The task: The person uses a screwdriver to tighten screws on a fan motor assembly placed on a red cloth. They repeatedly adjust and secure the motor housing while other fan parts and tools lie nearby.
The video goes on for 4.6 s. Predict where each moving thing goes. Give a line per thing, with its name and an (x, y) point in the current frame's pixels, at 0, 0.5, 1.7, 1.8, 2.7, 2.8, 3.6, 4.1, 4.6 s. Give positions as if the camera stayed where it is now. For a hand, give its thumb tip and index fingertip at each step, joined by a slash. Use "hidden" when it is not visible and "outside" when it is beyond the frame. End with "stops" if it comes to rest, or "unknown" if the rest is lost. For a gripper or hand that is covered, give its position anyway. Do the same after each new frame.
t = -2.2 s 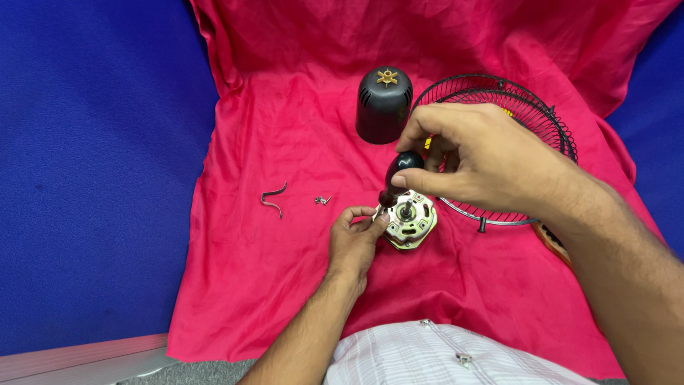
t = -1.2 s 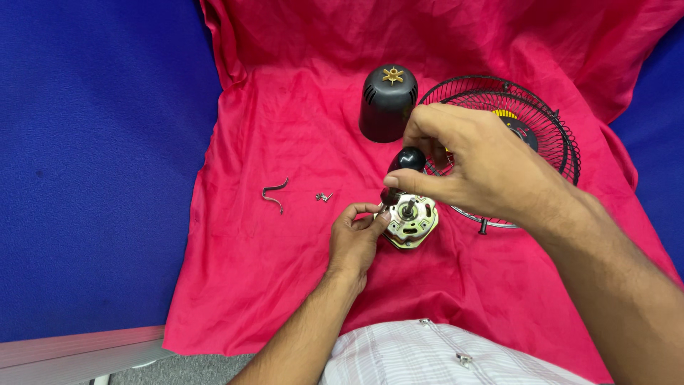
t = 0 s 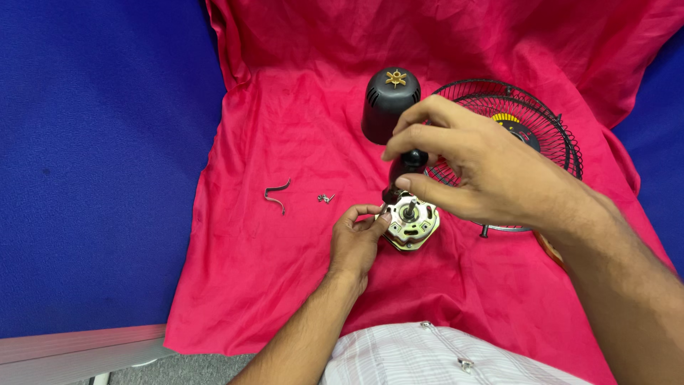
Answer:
right hand: (406, 190)/(394, 156) (386, 186)/(414, 146) (413, 185)/(405, 157) (404, 182)/(417, 149) (408, 185)/(389, 156) (407, 184)/(395, 154) (405, 183)/(398, 152) (386, 167)/(426, 142) (403, 180)/(394, 157)

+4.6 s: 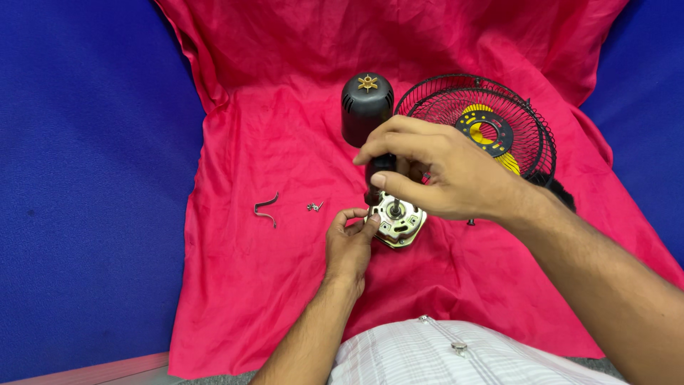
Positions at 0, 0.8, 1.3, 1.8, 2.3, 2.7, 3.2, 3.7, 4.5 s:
right hand: (379, 182)/(368, 162) (363, 188)/(383, 143) (381, 191)/(361, 152) (364, 190)/(390, 144) (385, 191)/(374, 156) (365, 196)/(390, 152) (372, 191)/(385, 153) (384, 196)/(367, 165) (381, 198)/(361, 162)

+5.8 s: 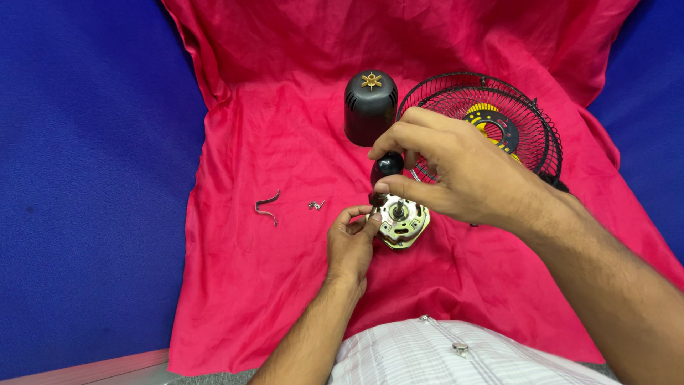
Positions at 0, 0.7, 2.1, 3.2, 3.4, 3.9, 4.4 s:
right hand: (385, 191)/(381, 155) (379, 190)/(366, 158) (372, 188)/(381, 149) (383, 192)/(383, 155) (377, 196)/(389, 154) (389, 188)/(372, 156) (368, 187)/(389, 150)

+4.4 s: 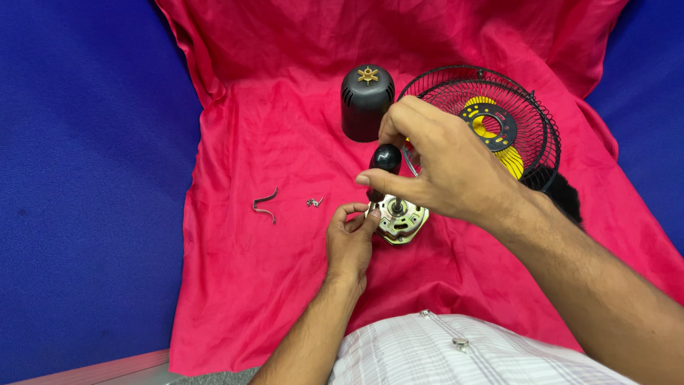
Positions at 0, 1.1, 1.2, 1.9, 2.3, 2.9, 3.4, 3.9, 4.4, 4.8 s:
right hand: (367, 181)/(388, 143) (369, 177)/(367, 144) (365, 180)/(368, 145) (369, 174)/(376, 148) (369, 169)/(388, 141) (364, 162)/(383, 131) (383, 162)/(370, 129) (374, 162)/(373, 127) (364, 169)/(379, 133) (358, 173)/(377, 134)

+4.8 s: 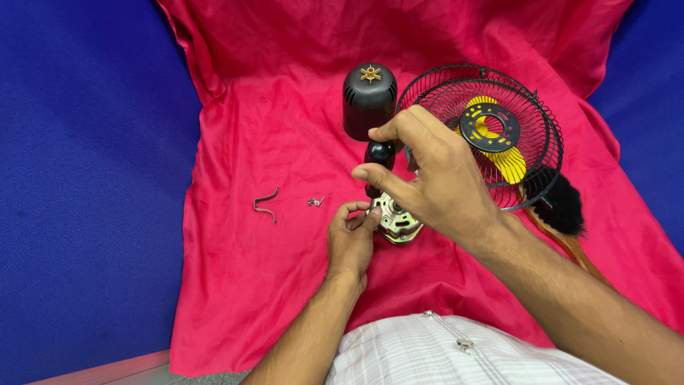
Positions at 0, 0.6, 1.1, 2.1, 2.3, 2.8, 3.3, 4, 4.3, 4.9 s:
right hand: (359, 174)/(378, 135) (369, 180)/(365, 145) (363, 174)/(375, 134) (368, 172)/(398, 132) (374, 164)/(399, 129) (390, 170)/(371, 143) (391, 167)/(370, 144) (373, 179)/(375, 136) (366, 181)/(392, 134) (375, 167)/(381, 133)

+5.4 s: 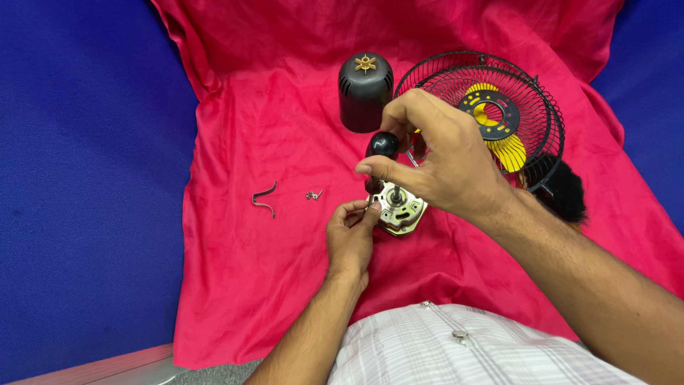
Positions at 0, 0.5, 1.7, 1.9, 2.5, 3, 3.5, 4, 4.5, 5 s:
black-handled screwdriver: (378, 161) (373, 161) (382, 155) (377, 154) (367, 154) (365, 156) (363, 159) (360, 160) (364, 157) (370, 159)
right hand: (360, 167)/(389, 128) (378, 164)/(359, 130) (362, 155)/(364, 124) (376, 154)/(364, 126) (353, 167)/(356, 123) (356, 170)/(358, 123) (358, 172)/(358, 125) (364, 173)/(348, 127) (358, 170)/(362, 123) (352, 178)/(354, 130)

